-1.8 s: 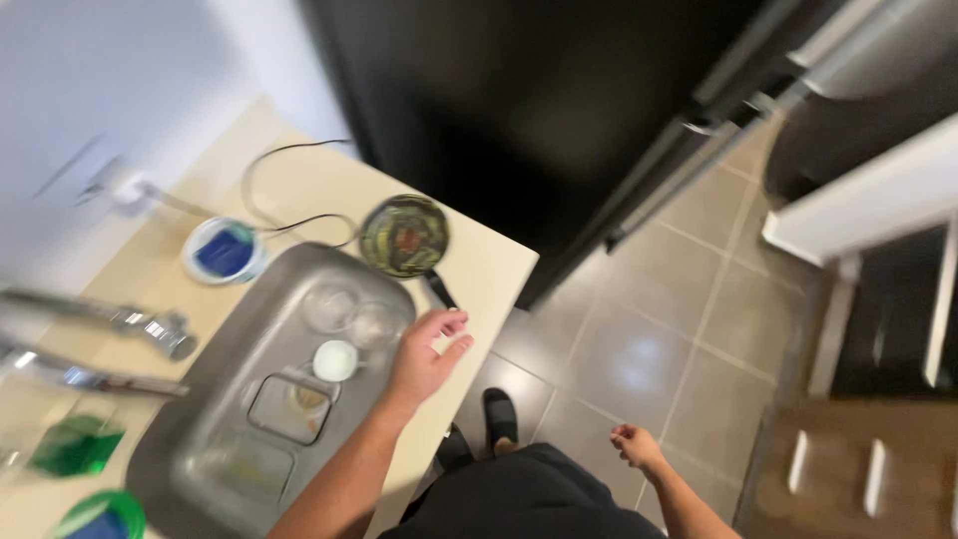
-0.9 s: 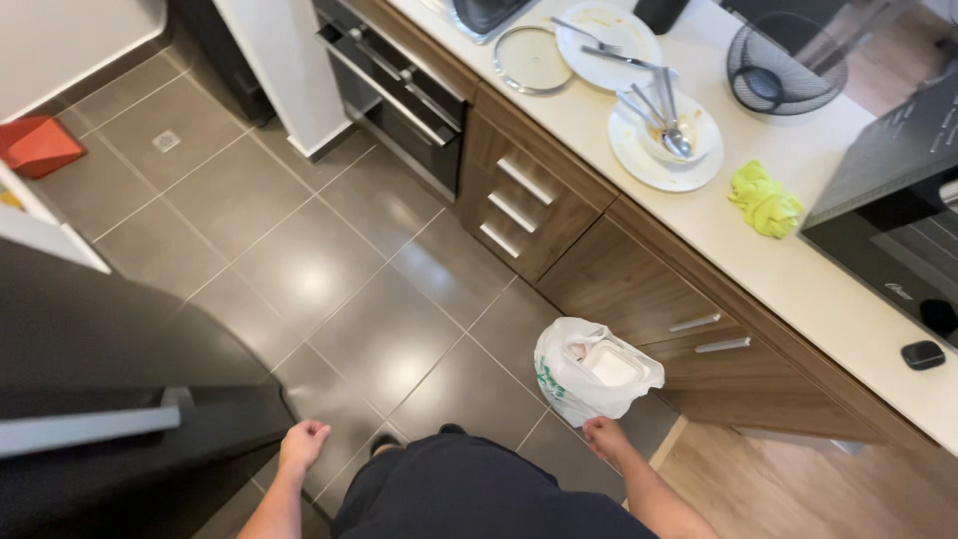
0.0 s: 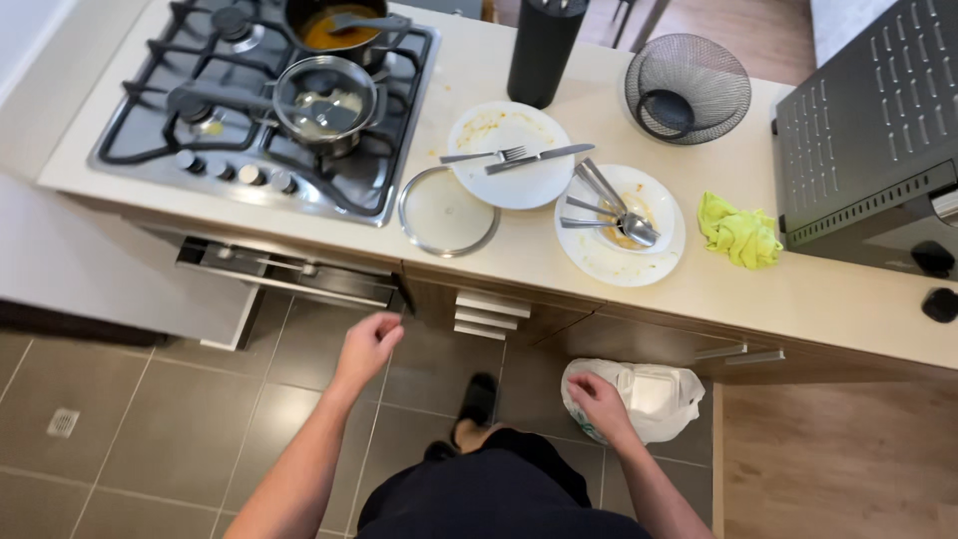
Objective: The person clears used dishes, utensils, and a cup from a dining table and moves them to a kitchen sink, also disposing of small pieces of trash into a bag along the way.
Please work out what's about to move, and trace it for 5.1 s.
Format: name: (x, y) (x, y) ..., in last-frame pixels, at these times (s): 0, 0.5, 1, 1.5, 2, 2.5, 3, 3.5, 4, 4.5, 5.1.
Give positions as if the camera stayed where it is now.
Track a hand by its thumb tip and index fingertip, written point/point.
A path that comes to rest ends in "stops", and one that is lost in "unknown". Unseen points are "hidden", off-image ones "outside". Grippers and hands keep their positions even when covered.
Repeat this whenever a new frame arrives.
flat white dinner plate: (510, 154) (510, 154) (503, 155) (492, 159) (503, 151) (632, 215) (734, 292) (711, 272) (676, 236) (660, 226) (709, 250)
metal fork: (486, 154) (486, 154) (486, 154) (475, 139) (505, 102) (636, 188) (616, 175) (615, 201) hidden hidden hidden
metal table knife: (539, 157) (539, 157) (533, 159) (524, 163) (539, 159) (665, 230) (760, 306) (733, 286) (694, 246) (705, 225) (674, 167)
left hand: (397, 335)/(397, 325) (448, 151)/(438, 136) (445, 166)/(439, 160) (432, 140)/(432, 139) (462, 81)/(459, 74) (596, 160)/(599, 158) (581, 151)/(584, 150) (594, 189)/(591, 178) (666, 212)/(669, 201) (676, 229)/(665, 228) (653, 173)/(639, 175)
right hand: (573, 391)/(570, 384) (508, 227)/(522, 215) (516, 197)/(526, 198) (510, 203)/(517, 201) (527, 207)/(530, 206) (644, 280)/(647, 281) (752, 358)/(756, 358) (728, 340)/(732, 339) (700, 296)/(706, 298) (680, 283)/(685, 283) (726, 313)/(735, 317)

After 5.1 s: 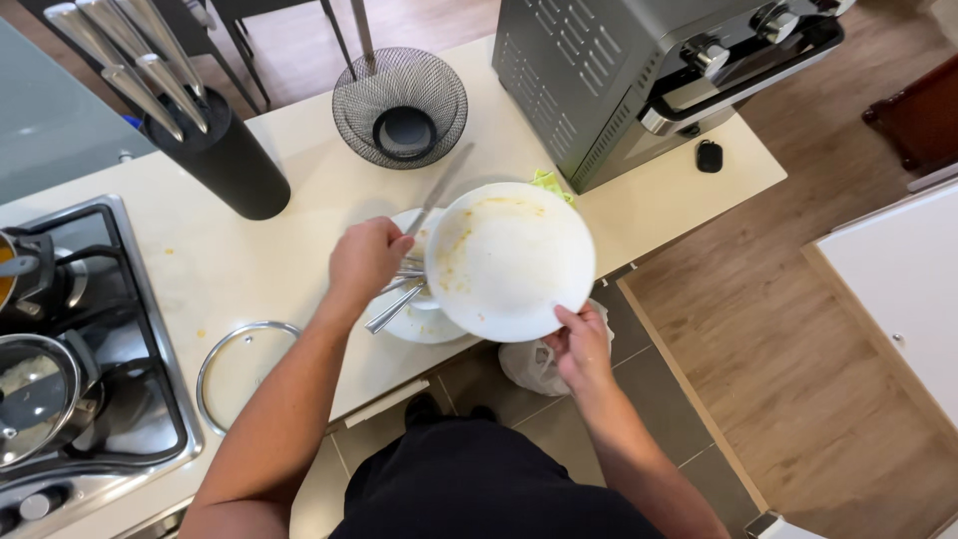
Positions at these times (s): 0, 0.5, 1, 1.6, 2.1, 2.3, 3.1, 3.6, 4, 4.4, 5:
flat white dinner plate: (510, 262) (553, 270) (544, 268) (434, 251) (319, 258) (303, 254) (284, 255) (257, 298) (237, 337) (295, 333) (413, 293)
metal fork: hidden (436, 274) (436, 274) (436, 274) (436, 274) (436, 274) (436, 274) (426, 274) (431, 268) (438, 247) (449, 258)
metal table knife: (436, 196) (450, 241) (441, 257) (442, 258) (444, 260) (444, 260) (444, 260) (449, 258) (457, 247) (463, 225) (468, 242)
deep white plate with spoons: (409, 292) (409, 292) (409, 292) (409, 292) (409, 292) (409, 292) (424, 275) (428, 277) (423, 270) (431, 251) (448, 263)
left hand: (410, 241)/(401, 246) (432, 281)/(425, 282) (431, 269)/(423, 268) (346, 276)/(344, 256) (227, 291)/(223, 273) (211, 285)/(207, 267) (189, 287)/(188, 269) (157, 337)/(153, 319) (144, 391)/(138, 373) (222, 371)/(212, 359) (353, 298)/(351, 284)
right hand: (559, 307)/(568, 303) (600, 318)/(606, 313) (596, 313)/(600, 307) (515, 265)/(511, 253) (496, 280)/(497, 271) (489, 276)/(491, 269) (489, 276)/(490, 271) (499, 270)/(500, 266) (504, 257)/(505, 254) (514, 236)/(517, 233) (518, 255)/(520, 253)

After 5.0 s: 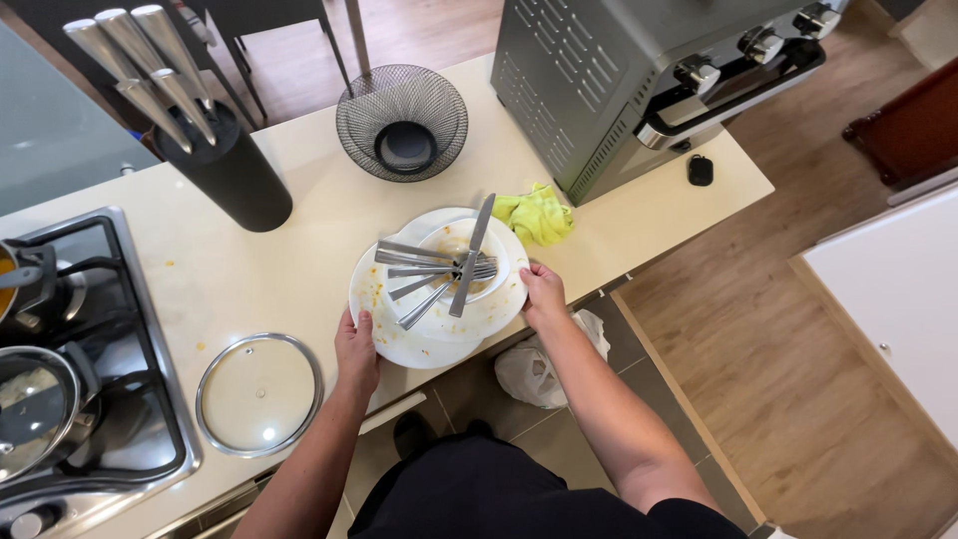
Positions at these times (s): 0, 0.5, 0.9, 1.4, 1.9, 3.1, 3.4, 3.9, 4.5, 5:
flat white dinner plate: (419, 304) (435, 296) (437, 297) (437, 296) (438, 302) (513, 349) (604, 431) outside outside outside
metal fork: (457, 269) (442, 277) (437, 280) (425, 284) (424, 289) (512, 336) (610, 420) outside outside outside
metal table knife: (473, 255) (466, 264) (459, 268) (446, 276) (445, 281) (540, 339) (634, 431) outside outside outside
deep white plate with spoons: (458, 274) (455, 284) (450, 289) (442, 295) (442, 302) (527, 365) (657, 494) outside outside outside
left hand: (361, 310)/(358, 296) (385, 311)/(370, 299) (383, 318)/(374, 300) (382, 315)/(375, 302) (371, 320)/(369, 308) (440, 327)/(446, 306) (538, 379)/(548, 358) outside outside outside
right hand: (521, 267)/(523, 265) (517, 274)/(519, 271) (510, 276)/(511, 270) (501, 280)/(502, 273) (498, 284)/(496, 273) (590, 385)/(595, 366) (674, 507)/(682, 488) outside outside outside

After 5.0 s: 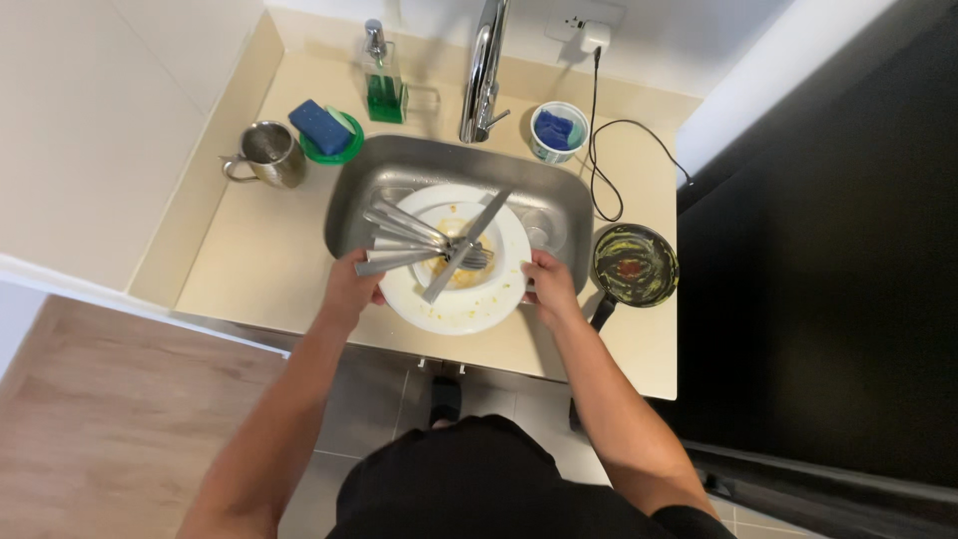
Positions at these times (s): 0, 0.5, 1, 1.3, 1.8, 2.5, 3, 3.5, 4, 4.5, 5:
flat white dinner plate: (454, 262) (453, 224) (465, 220) (489, 223) (512, 228) (493, 229) (439, 230) (424, 239) (418, 235) (413, 229) hidden
metal fork: (445, 256) (441, 216) (458, 213) (478, 218) (504, 223) (483, 223) (438, 223) hidden hidden hidden hidden
metal table knife: (467, 244) (462, 207) (480, 207) (503, 208) (528, 212) (502, 216) (443, 216) (452, 197) (432, 202) (412, 206) (391, 211)
deep white plate with spoons: (454, 259) (454, 223) (466, 220) (489, 220) (512, 225) (493, 225) (439, 228) (427, 238) (421, 235) (416, 230) (408, 226)
clear rectangular glass container: (392, 205) (392, 205) (392, 205) (392, 205) (394, 217) (368, 157) (388, 158) (401, 171) (406, 183) (407, 185) (452, 196)
left hand: (380, 271)/(378, 264) (391, 224)/(389, 218) (408, 217)/(404, 202) (415, 220)/(415, 205) (405, 251)/(406, 258) (361, 185)/(355, 188) (390, 191)/(377, 197) (401, 206)/(391, 211) (409, 213)/(399, 218) (411, 216)/(403, 221) (451, 225)/(442, 228)
right hand: (523, 269)/(520, 259) (507, 226)/(509, 216) (524, 227)/(529, 220) (547, 232)/(554, 224) (572, 241)/(582, 233) (551, 240)/(561, 231) (490, 233)/(492, 228) (468, 237)/(472, 234) (465, 229)/(469, 225) (447, 215)/(460, 226) (451, 237)/(458, 243)

